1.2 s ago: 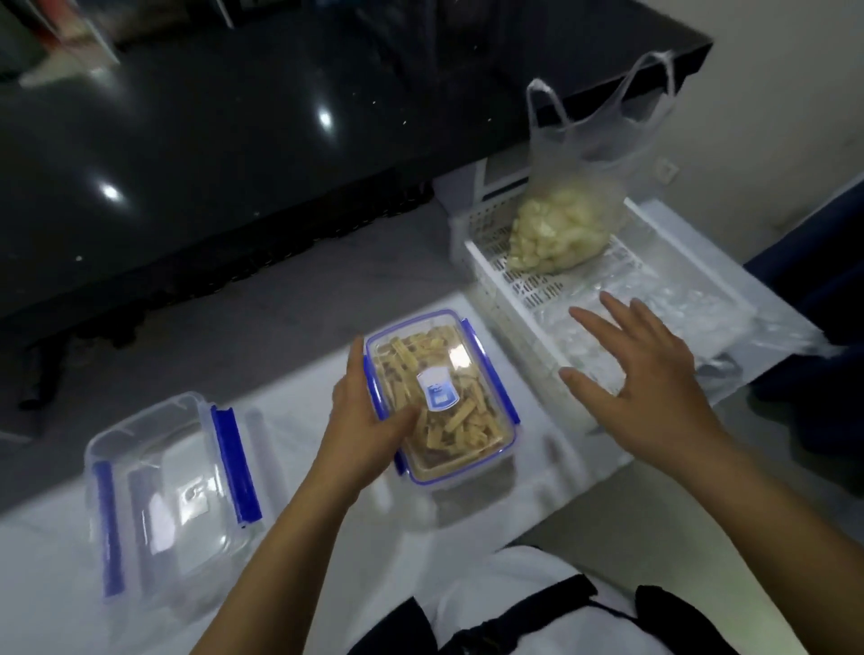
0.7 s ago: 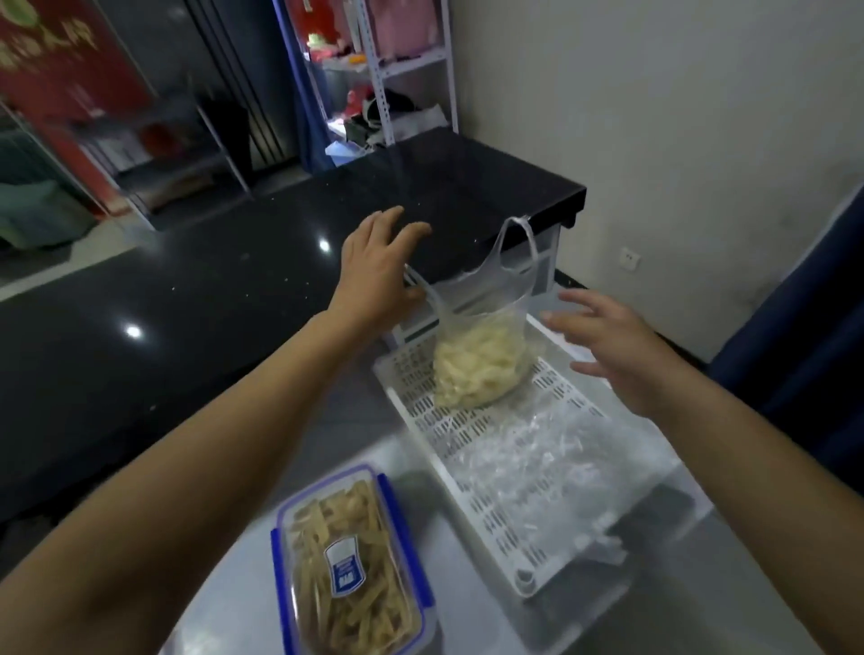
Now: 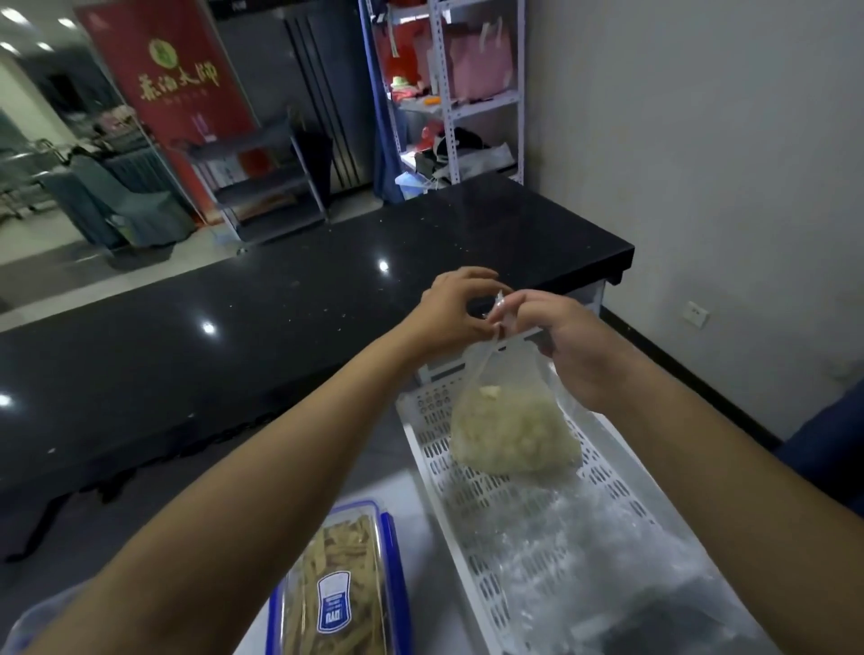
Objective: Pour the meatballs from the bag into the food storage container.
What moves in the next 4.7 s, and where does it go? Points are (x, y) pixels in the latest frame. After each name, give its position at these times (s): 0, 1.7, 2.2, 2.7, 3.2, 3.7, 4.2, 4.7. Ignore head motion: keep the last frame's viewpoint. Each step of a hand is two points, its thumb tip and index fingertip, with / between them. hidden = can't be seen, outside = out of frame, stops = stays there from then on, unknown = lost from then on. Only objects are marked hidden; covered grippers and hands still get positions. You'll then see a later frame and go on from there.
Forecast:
clear plastic meatball bag: (510, 412) outside outside outside outside outside outside outside
left hand: (502, 331)/(512, 296) outside outside outside outside outside outside outside
right hand: (509, 326)/(490, 326) (116, 639)/(111, 643) outside outside outside outside outside/(148, 640) outside/(146, 629)

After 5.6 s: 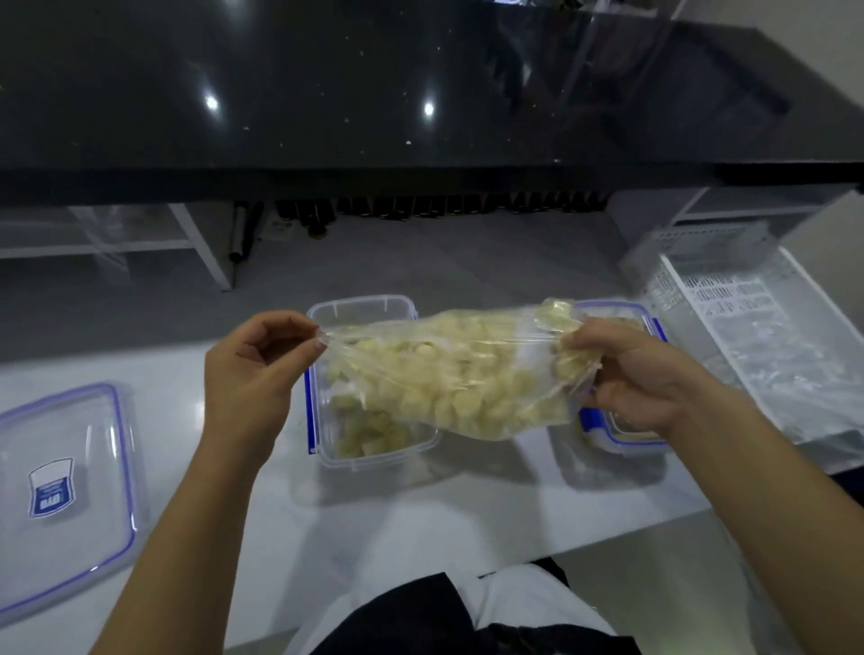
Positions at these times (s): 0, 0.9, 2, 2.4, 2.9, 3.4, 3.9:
clear plastic meatball bag: (456, 370) (446, 364) (443, 351) (442, 340) (394, 374) (398, 390) (405, 383)
left hand: (325, 340)/(317, 320) (314, 337)/(303, 319) (321, 362)/(314, 340) (321, 375)/(318, 353) (308, 382)/(310, 370) (304, 389)/(308, 370) (323, 340)/(327, 350)
right hand: (556, 346)/(548, 328) (548, 330)/(517, 309) (537, 311)/(520, 282) (506, 285)/(492, 268) (402, 372)/(386, 315) (465, 433)/(460, 395) (502, 380)/(494, 376)

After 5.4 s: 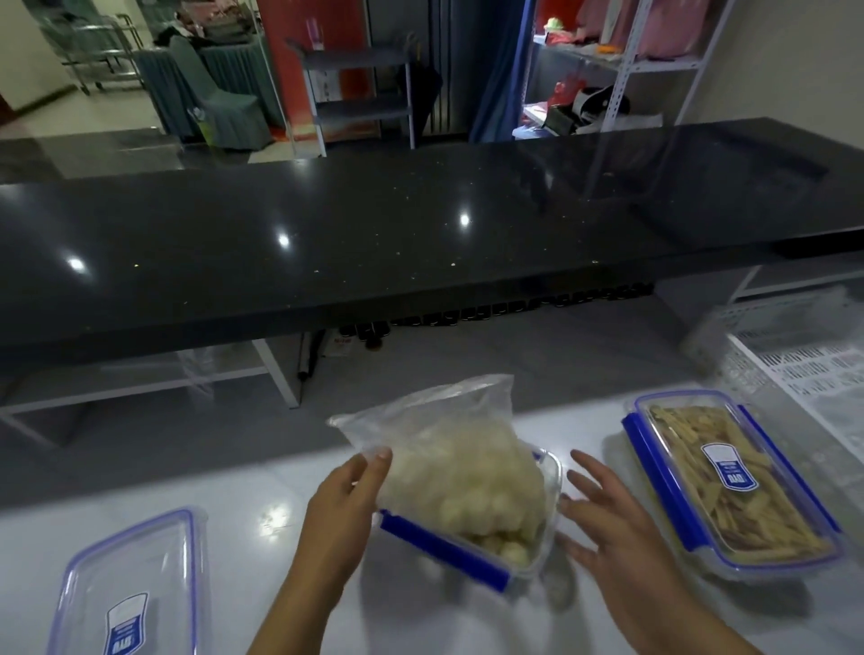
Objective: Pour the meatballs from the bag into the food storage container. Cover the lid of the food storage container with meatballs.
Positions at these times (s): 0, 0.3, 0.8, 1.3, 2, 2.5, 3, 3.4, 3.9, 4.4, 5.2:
clear plastic meatball bag: (445, 452) (482, 462) (493, 433) (484, 451) (522, 375) (656, 403) outside outside outside outside hidden
left hand: (387, 442)/(379, 441) (448, 481)/(421, 494) (432, 453)/(433, 448) (442, 444)/(441, 437) (460, 368)/(456, 342) (539, 358)/(529, 331) outside outside outside outside/(812, 484) outside
right hand: (551, 502)/(565, 445) (568, 478)/(570, 420) (551, 412)/(542, 407) (562, 443)/(560, 425) (566, 408)/(562, 406) (738, 424)/(722, 417) outside outside outside outside outside

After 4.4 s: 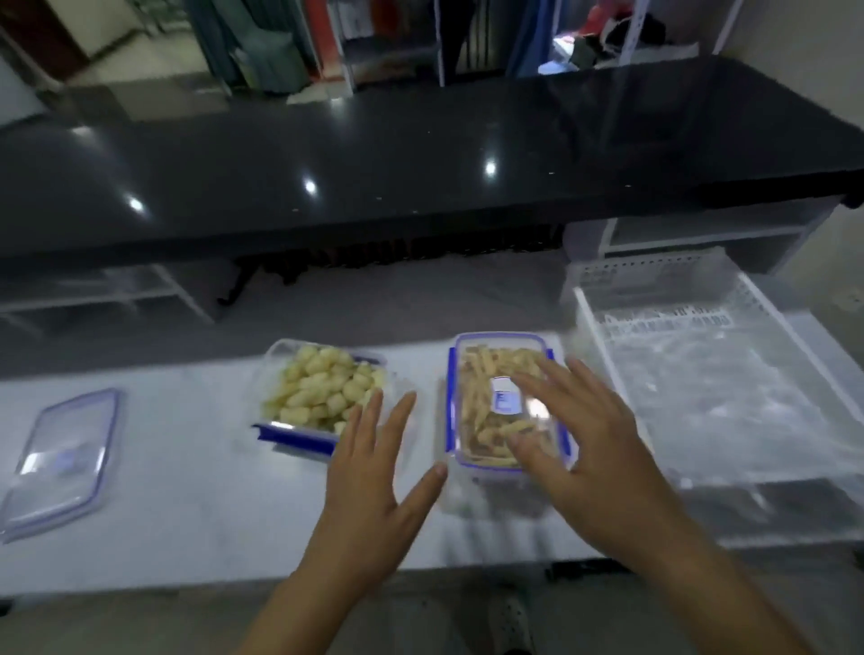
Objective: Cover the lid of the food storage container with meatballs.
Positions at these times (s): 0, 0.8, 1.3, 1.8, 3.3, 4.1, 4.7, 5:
clear meatball container with blue clips: (321, 397) (321, 397) (321, 397) (321, 397) (310, 406) (310, 424) (293, 420) (287, 421)
clear blue-rimmed lid with label: (61, 459) (61, 459) (76, 456) (51, 442) (383, 383) (336, 388) (341, 403) (295, 397)
left hand: (448, 460)/(411, 389) outside (2, 486)/outside outside (251, 448)/(239, 419) (249, 465)/(235, 433) (224, 455)/(214, 433) (237, 456)/(215, 436)
right hand: (510, 437)/(506, 373) (36, 553)/(67, 484) (12, 486)/(81, 418) outside/(50, 380) (346, 442)/(326, 345) (286, 439)/(290, 346) (293, 456)/(295, 359) (222, 443)/(257, 363)

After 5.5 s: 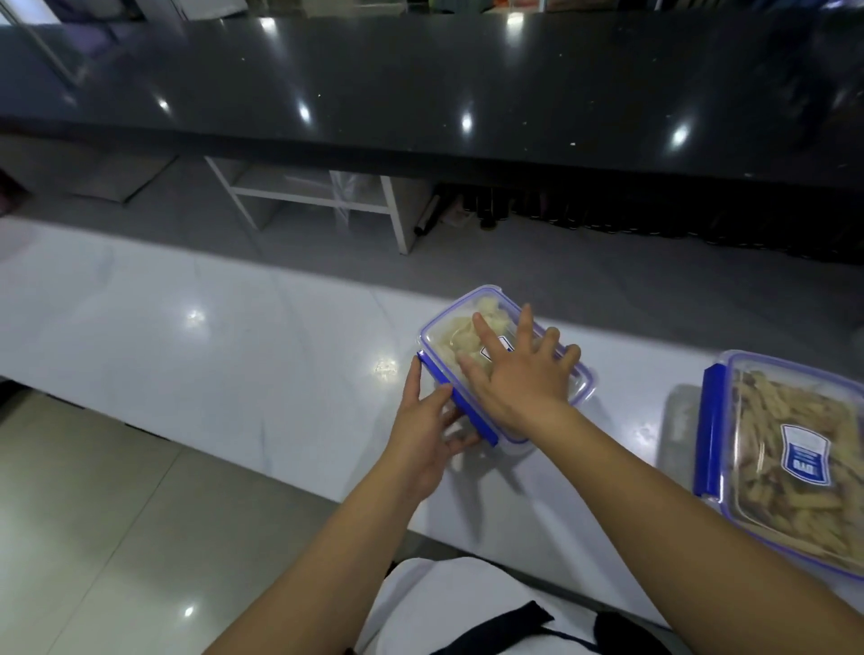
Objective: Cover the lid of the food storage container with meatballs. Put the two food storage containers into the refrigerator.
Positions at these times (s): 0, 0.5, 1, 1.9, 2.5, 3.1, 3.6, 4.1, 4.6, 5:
clear meatball container with blue clips: (495, 375) (498, 396) (507, 386) (459, 425) outside hidden hidden hidden hidden hidden
clear blue-rimmed lid with label: (504, 362) (501, 384) (507, 374) (458, 410) outside hidden hidden hidden hidden hidden
left hand: (461, 387)/(434, 348) (458, 396)/(442, 344) (465, 377)/(457, 327) (436, 421)/(450, 390) outside/(800, 634) unknown
right hand: (460, 353)/(480, 314) (522, 388)/(504, 345) (544, 379)/(553, 366) (535, 453)/(525, 447) outside unknown

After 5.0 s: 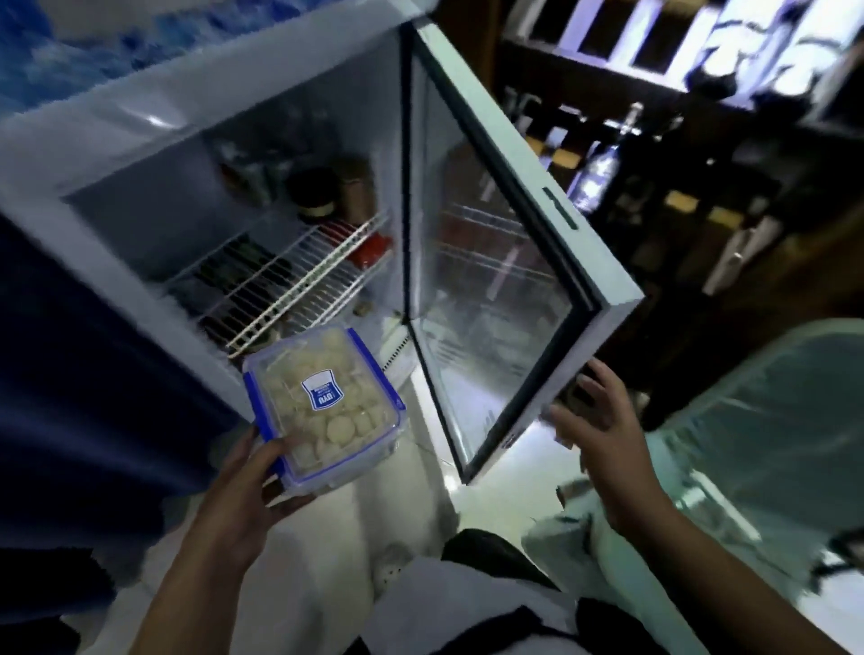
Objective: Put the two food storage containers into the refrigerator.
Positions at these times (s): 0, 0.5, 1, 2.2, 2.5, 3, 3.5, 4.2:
clear meatball container with blue clips: (324, 409) (419, 376) (390, 341) (330, 212) (308, 206) (304, 211) (309, 200) hidden
clear blue-rimmed lid with label: (323, 396) (418, 362) (388, 330) (325, 206) (303, 200) (301, 206) (304, 194) hidden
glass refrigerator door: (499, 270) (552, 259) (480, 219) (480, 219) (480, 219) (480, 219) (480, 219) hidden
left hand: (295, 441)/(291, 410) (388, 402)/(382, 372) (366, 374)/(351, 346) (325, 245)/(312, 237) (303, 229)/(285, 228) (327, 253)/(299, 242) (345, 306)/(295, 279) outside
right hand: (544, 405)/(578, 359) (659, 300)/(695, 288) (435, 405)/(456, 329) (358, 249)/(342, 221) (337, 233)/(335, 228) (345, 255)/(334, 233) (363, 284)/(341, 242) outside

